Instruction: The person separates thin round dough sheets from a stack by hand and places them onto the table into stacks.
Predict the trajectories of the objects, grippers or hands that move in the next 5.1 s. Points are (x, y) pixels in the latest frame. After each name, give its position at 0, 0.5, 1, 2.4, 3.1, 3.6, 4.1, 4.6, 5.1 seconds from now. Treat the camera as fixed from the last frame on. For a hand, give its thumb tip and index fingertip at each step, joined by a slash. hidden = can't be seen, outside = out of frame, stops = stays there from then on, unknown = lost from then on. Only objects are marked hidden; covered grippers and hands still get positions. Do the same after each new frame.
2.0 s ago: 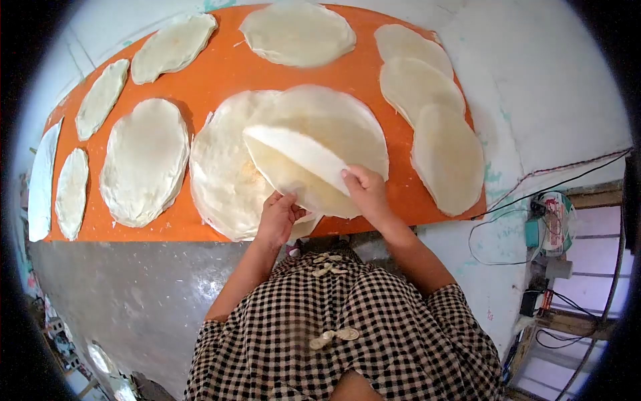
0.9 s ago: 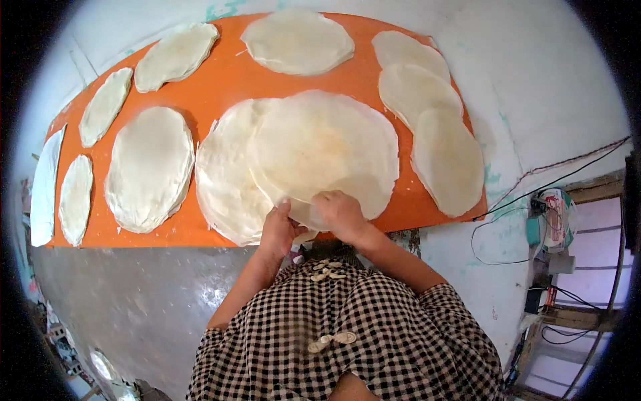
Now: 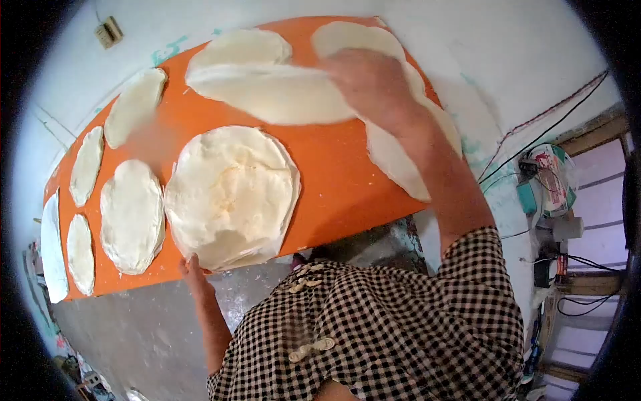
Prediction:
thin round dough sheet: (285, 92) (360, 151) (360, 151) (360, 151) (360, 151) (360, 151) (360, 151) hidden hidden
thin round dough sheet: (232, 195) (231, 198) (222, 195) (219, 199) (304, 58) (318, 171) stops
thin round dough sheet: hidden hidden hidden hidden (201, 203) (152, 220) (124, 224) (154, 202) (313, 11)
left hand: (194, 254)/(190, 252) (187, 247)/(195, 243) (178, 222)/(179, 215) (197, 244)/(197, 234) (187, 249)/(189, 243) (158, 227)/(161, 219) (155, 226)/(166, 216) (158, 225)/(163, 217) (145, 261)/(153, 252)
right hand: (338, 76)/(324, 68) (429, 193)/(434, 179) (278, 211)/(279, 198) (225, 243)/(218, 224) (315, 86)/(319, 72) (249, 214)/(251, 193) (179, 246)/(171, 206) (200, 198)/(199, 189) outside

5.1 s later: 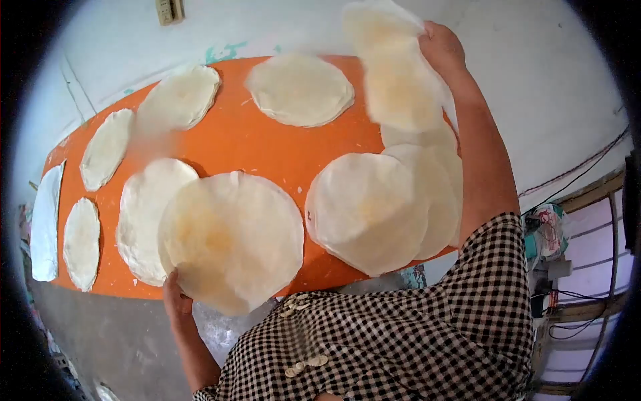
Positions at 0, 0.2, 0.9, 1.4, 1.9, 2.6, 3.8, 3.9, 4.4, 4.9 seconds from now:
thin round dough sheet: (396, 70) (382, 43) (361, 122) (374, 131) (368, 134) (381, 79) (371, 115) stops
thin round dough sheet: (232, 241) (233, 241) (245, 253) (243, 252) (243, 249) (245, 254) (241, 232) (252, 221) (391, 67) (359, 75)
left hand: (174, 269)/(182, 261) (181, 278)/(187, 271) (187, 274)/(190, 268) (187, 275)/(187, 268) (187, 274)/(188, 267) (186, 273)/(185, 267) (192, 248)/(216, 248) (193, 248)/(214, 249) (214, 228)/(228, 230) (253, 146)/(261, 152)
right hand: (421, 37)/(417, 31) (400, 76)/(394, 68) (389, 131)/(387, 131) (411, 163)/(409, 151) (405, 153)/(410, 153) (430, 86)/(437, 76) (243, 240)/(239, 232) (264, 218)/(258, 212) (412, 22)/(405, 18) (343, 107)/(352, 93)

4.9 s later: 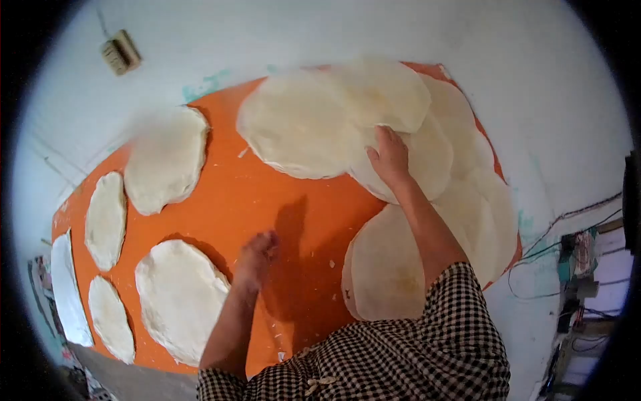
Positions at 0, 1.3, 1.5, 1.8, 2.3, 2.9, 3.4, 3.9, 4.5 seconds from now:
thin round dough sheet: (381, 95) (387, 93) (387, 93) (387, 93) (390, 89) (366, 112) stops
thin round dough sheet: (298, 123) (282, 168) (286, 161) (254, 227) (258, 240) (257, 244) (185, 311) (179, 351) (179, 342)
left hand: (263, 232)/(274, 233) (235, 203)/(238, 192) (233, 174)/(236, 161) (201, 273)/(199, 258) (215, 295)/(223, 281) (214, 285)/(218, 272) (181, 343)/(186, 329) (187, 361)/(196, 343) (197, 352)/(196, 335)
right hand: (367, 151)/(376, 128) (409, 211)/(410, 202) (407, 214)/(410, 198) (399, 167)/(402, 156) (383, 124)/(384, 119) (359, 182)/(361, 161) (238, 285)/(227, 266) (211, 363)/(203, 347) (213, 353)/(205, 340)

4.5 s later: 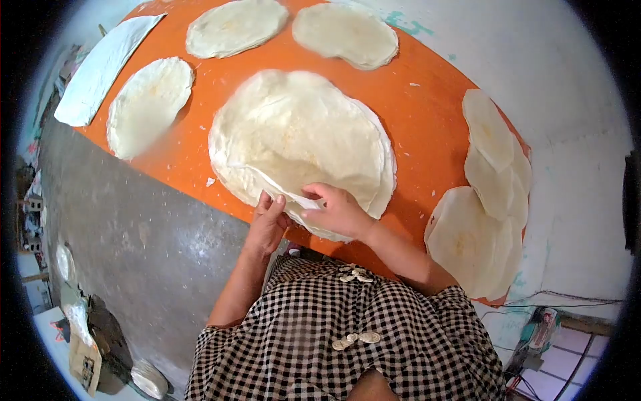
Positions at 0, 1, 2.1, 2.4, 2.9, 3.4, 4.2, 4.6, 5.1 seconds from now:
thin round dough sheet: (309, 160) (460, 54) (462, 94) stops
thin round dough sheet: hidden (314, 174) (329, 166) (330, 165) (340, 159) (489, 83) (471, 147) stops
thin round dough sheet: hidden hidden hidden hidden (338, 214) (350, 170) (360, 162) (358, 145) (507, 151)
left hand: (279, 196)/(279, 180) (262, 216)/(266, 211) (309, 205)/(303, 185) (312, 200)/(308, 184) (310, 200)/(312, 196) (295, 206)/(299, 207) (317, 198)/(324, 193) (326, 210)/(333, 209) (336, 212)/(342, 215)
right hand: (308, 207)/(306, 189) (534, 67)/(536, 64) (329, 224)/(325, 197) (336, 207)/(334, 203) (362, 203)/(360, 191) (542, 92)/(541, 89) (353, 230)/(354, 202) (386, 171)/(385, 164) (522, 210)/(525, 197)

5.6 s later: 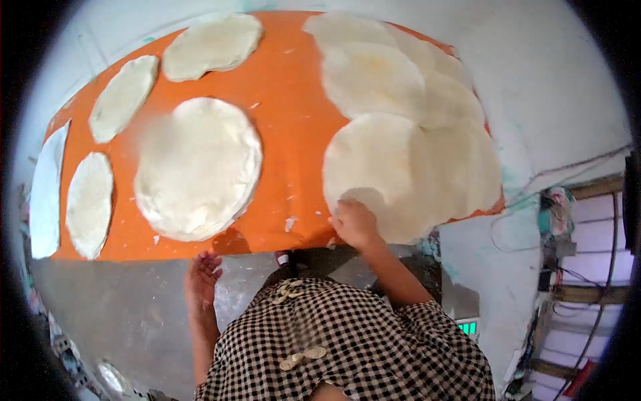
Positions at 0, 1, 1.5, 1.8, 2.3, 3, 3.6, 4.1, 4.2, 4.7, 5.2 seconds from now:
thin round dough sheet: (197, 168) (204, 162) (204, 161) (206, 161) (208, 160) (213, 148) (338, 95) (333, 174) stops
thin round dough sheet: hidden hidden hidden hidden hidden (178, 182) (194, 184) (181, 179) (179, 178) (181, 173) (189, 169)
left hand: (199, 254)/(207, 250) (160, 203)/(169, 198) (160, 203)/(170, 198) (156, 195)/(172, 191) (154, 178)/(165, 175) (143, 195)/(149, 194) (134, 206)/(141, 203) (122, 203)/(138, 194) (125, 199)/(140, 190) (130, 198)/(143, 188) (144, 199)/(150, 194)
right hand: (335, 219)/(343, 206) (177, 215)/(184, 190) (188, 192)/(190, 190) (192, 190)/(196, 190) (191, 194)/(195, 194) (227, 123)/(224, 121) (397, 155)/(387, 144) (234, 170)/(241, 150) (165, 186)/(172, 161) (140, 204)/(145, 177) (153, 192)/(156, 187)

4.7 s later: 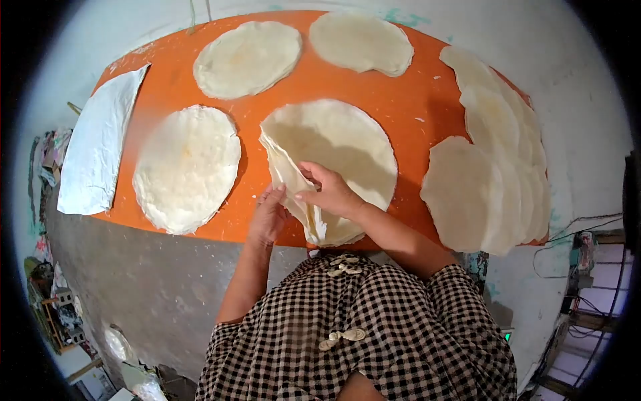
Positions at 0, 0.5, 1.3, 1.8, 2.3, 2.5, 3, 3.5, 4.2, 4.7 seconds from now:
thin round dough sheet: (330, 170) (331, 166) (494, 101) (456, 128) stops
thin round dough sheet: hidden hidden (311, 178) (311, 177) (311, 177) (305, 178) (312, 176) (316, 178) (323, 179) (465, 55)
thin round dough sheet: hidden hidden hidden hidden hidden hidden hidden hidden (288, 201) (305, 185)
left hand: (279, 184)/(289, 176) (283, 187)/(287, 183) (245, 202)/(250, 198) (256, 193)/(265, 184) (260, 190)/(269, 185) (244, 195)/(253, 193) (287, 198)/(288, 183) (276, 198)/(284, 192) (256, 198)/(260, 195) (235, 212)/(239, 206)
right hand: (298, 195)/(300, 165) (309, 185)/(309, 179) (501, 122)/(500, 117) (346, 171)/(348, 153) (297, 187)/(291, 178) (303, 181)/(297, 172) (284, 194)/(282, 186) (287, 196)/(285, 184) (325, 176)/(321, 167) (515, 27)/(510, 19)

